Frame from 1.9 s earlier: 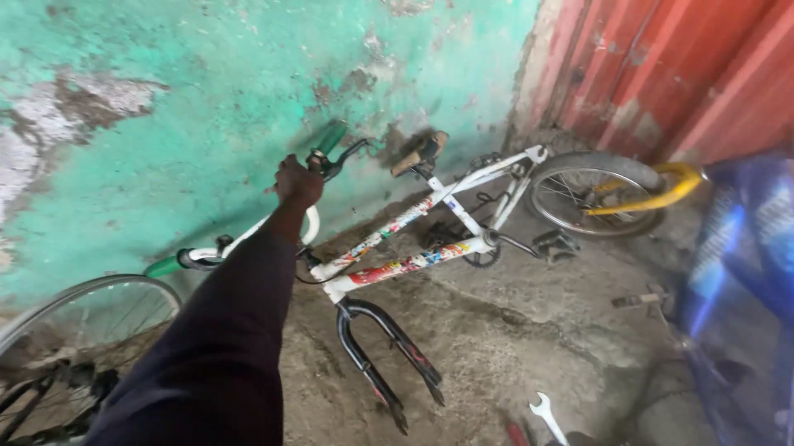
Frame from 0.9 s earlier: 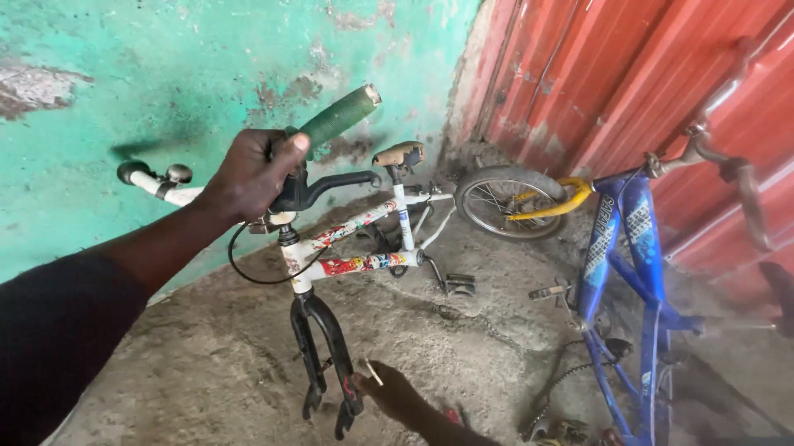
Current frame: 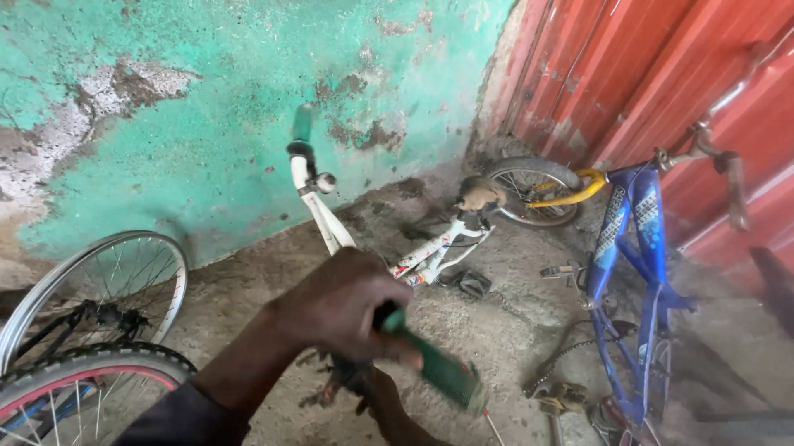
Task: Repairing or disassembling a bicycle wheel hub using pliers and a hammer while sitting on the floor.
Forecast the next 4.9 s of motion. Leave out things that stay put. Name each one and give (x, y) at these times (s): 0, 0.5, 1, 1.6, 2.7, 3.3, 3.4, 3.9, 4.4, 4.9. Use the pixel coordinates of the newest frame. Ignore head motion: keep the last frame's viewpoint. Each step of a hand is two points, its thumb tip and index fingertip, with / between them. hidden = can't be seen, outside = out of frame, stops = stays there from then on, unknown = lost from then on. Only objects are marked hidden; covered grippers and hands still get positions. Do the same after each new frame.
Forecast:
white bicycle frame with green grips: (416, 266) (373, 284) (380, 288) (381, 285) (356, 292) (353, 279) (392, 261) (364, 288) (372, 288) (377, 284)
silver combination wrench: (403, 341) (382, 324) (382, 308) (369, 300) (367, 282) (364, 277) (366, 274) (374, 263) (386, 280) (389, 272)
left hand: (406, 365)/(379, 330) outside/(397, 397) (414, 442)/(404, 431) (414, 443)/(404, 435) (424, 419)/(411, 426) (420, 370)/(406, 356) (376, 284)/(378, 281) (357, 267)/(359, 264) (355, 272)/(362, 271) (354, 274)/(359, 264)
right hand: (360, 361)/(348, 372) (382, 340)/(377, 330) (383, 316)/(383, 308) (373, 301)/(382, 311) (368, 282)/(376, 290) (368, 284)/(378, 293) (374, 278)/(381, 290) (371, 269)/(379, 259) (409, 274)/(401, 270) outside

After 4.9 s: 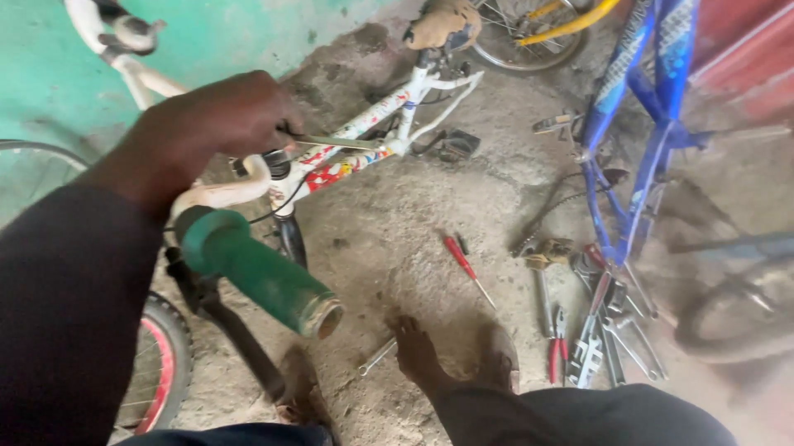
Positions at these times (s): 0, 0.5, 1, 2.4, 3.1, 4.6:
white bicycle frame with green grips: (325, 161) (317, 151) (320, 149) (322, 149) (308, 155) (257, 160)
silver combination wrench: (337, 142) (321, 142) (338, 138) (334, 133) (328, 138) (340, 142)
metal-handled hammer: (545, 297) hidden hidden (361, 237) (496, 304) (496, 304)
dirty brown rag: (548, 253) (548, 253) hidden (324, 399) stops
left hand: (289, 151)/(294, 136) (263, 143)/(274, 139) (283, 138)/(293, 133) (272, 131)/(288, 118) (278, 136)/(286, 130) (353, 239)/(322, 289)
right hand: (404, 350)/(392, 321) (530, 290)/(539, 289) unknown

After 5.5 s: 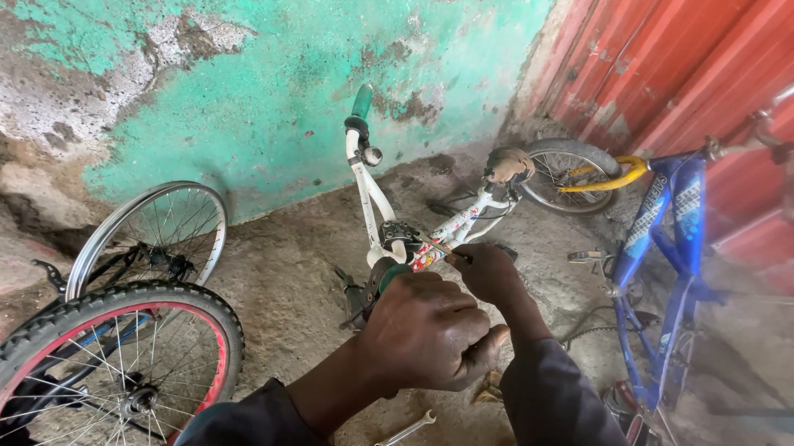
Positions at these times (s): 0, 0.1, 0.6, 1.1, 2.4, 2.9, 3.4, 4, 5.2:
white bicycle frame with green grips: (434, 243) (434, 242) (434, 237) (427, 240) (422, 232) (434, 222) (435, 223) (431, 227) (439, 227)
silver combination wrench: (442, 248) (442, 247) (433, 243) (435, 245) hidden (433, 234) (423, 236) (463, 219) (431, 247)
left hand: (496, 326)/(463, 341) (498, 327)/(467, 339) (473, 331)/(453, 337) (484, 338)/(462, 344) (398, 278)/(376, 292) (415, 303)/(393, 309) (419, 319)/(395, 327) (409, 311)/(388, 316) (426, 324)/(402, 329)
right hand: (453, 259)/(456, 260) (452, 259)/(456, 260) (437, 253)/(449, 260) (434, 250)/(442, 258) (466, 217)/(468, 219) (458, 253)/(448, 248) (442, 269)/(436, 243) (475, 242)/(461, 249) (445, 264)/(436, 245)

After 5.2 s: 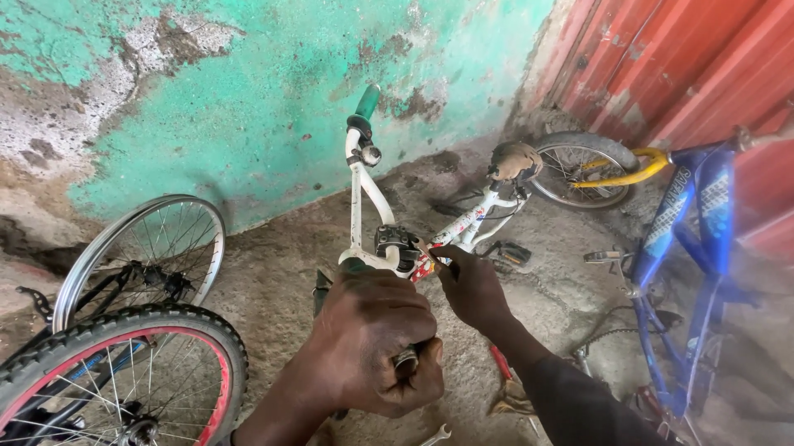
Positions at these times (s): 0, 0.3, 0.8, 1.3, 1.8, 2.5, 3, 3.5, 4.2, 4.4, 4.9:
white bicycle frame with green grips: (437, 245) (437, 245) (440, 249) (442, 250) (458, 258) (442, 256) (454, 253) (453, 253) (442, 251) (444, 254) (450, 247)
silver combination wrench: (432, 255) (437, 256) (433, 248) (429, 246) (440, 259) (455, 275) (445, 264) (444, 246) (438, 245) (436, 240) hidden
left hand: (425, 355)/(398, 362) (446, 364)/(423, 373) (464, 386)/(445, 394) (474, 388)/(459, 401) (473, 428)/(469, 436) (459, 380)/(447, 384) (495, 397)/(468, 404) (492, 382)/(490, 385) (489, 377)/(473, 395) (493, 377)/(483, 399) (519, 306)/(503, 320)
right hand: (447, 273)/(437, 253) (441, 263)/(435, 252) (436, 254)/(440, 261) (432, 254)/(438, 258) (445, 272)/(449, 274) (461, 293)/(457, 263) (445, 278)/(438, 260) (444, 252)/(444, 247) (432, 245)/(436, 246) (435, 235)/(448, 249) (480, 304)/(485, 313)

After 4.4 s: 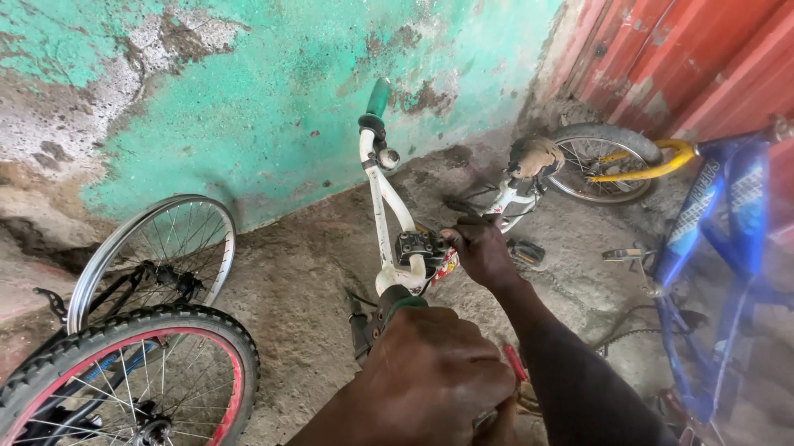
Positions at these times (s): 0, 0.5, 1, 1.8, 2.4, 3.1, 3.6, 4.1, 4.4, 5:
white bicycle frame with green grips: (447, 254) (454, 245) (456, 261) (463, 317) (472, 277) (559, 240) (489, 235) (456, 250) stops
silver combination wrench: (440, 238) hidden hidden (531, 408) stops
left hand: (498, 383)/(487, 407) (526, 308)/(510, 322) (587, 299)/(550, 289) (393, 403)/(366, 381) (431, 280)/(404, 284) (452, 214)/(450, 177) (442, 216)/(422, 226) (433, 213)/(415, 215) (434, 219)/(419, 225) (440, 224)/(423, 232)
right hand: (441, 231)/(454, 246) (488, 300)/(494, 310) (607, 292)/(604, 284) (456, 366)/(464, 333) (430, 438)/(428, 407) (465, 269)/(465, 213) (580, 219)/(576, 197) (582, 211)/(573, 198) (584, 216)/(572, 206) (583, 211)/(587, 188)

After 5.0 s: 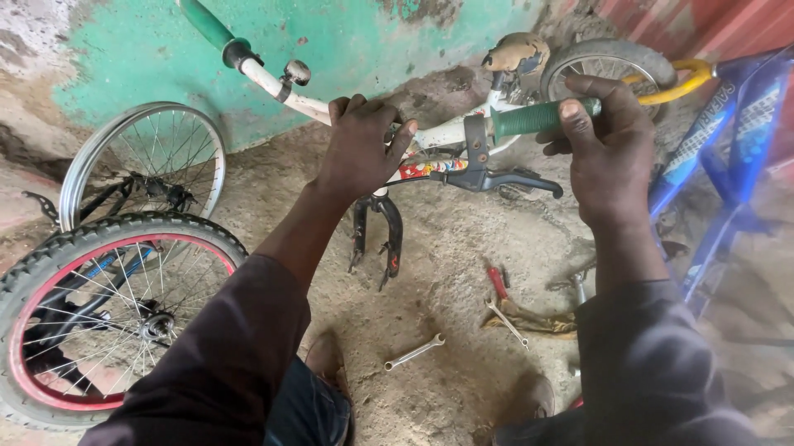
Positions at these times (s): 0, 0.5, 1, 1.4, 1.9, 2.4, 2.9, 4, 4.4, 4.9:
white bicycle frame with green grips: (428, 155) (436, 153) (445, 146) (424, 141) (423, 149) (419, 144) (418, 146) (428, 144) (437, 135) (428, 158)
left hand: (414, 126)/(397, 136) (435, 130)/(408, 136) (442, 126)/(424, 121) (391, 109)/(380, 96) (390, 125)/(382, 120) (388, 129)/(381, 123) (390, 132)/(383, 127) (425, 166)/(396, 114) (436, 135)/(410, 118) (425, 173)/(408, 155)
right hand: (565, 109)/(574, 82) (564, 121)/(606, 78) (521, 152)/(553, 112) (521, 159)/(542, 124) (558, 138)/(550, 54) (561, 123)/(547, 64) (559, 134)/(546, 65) (491, 176)/(556, 83) (517, 143)/(549, 90) (550, 134)/(573, 159)

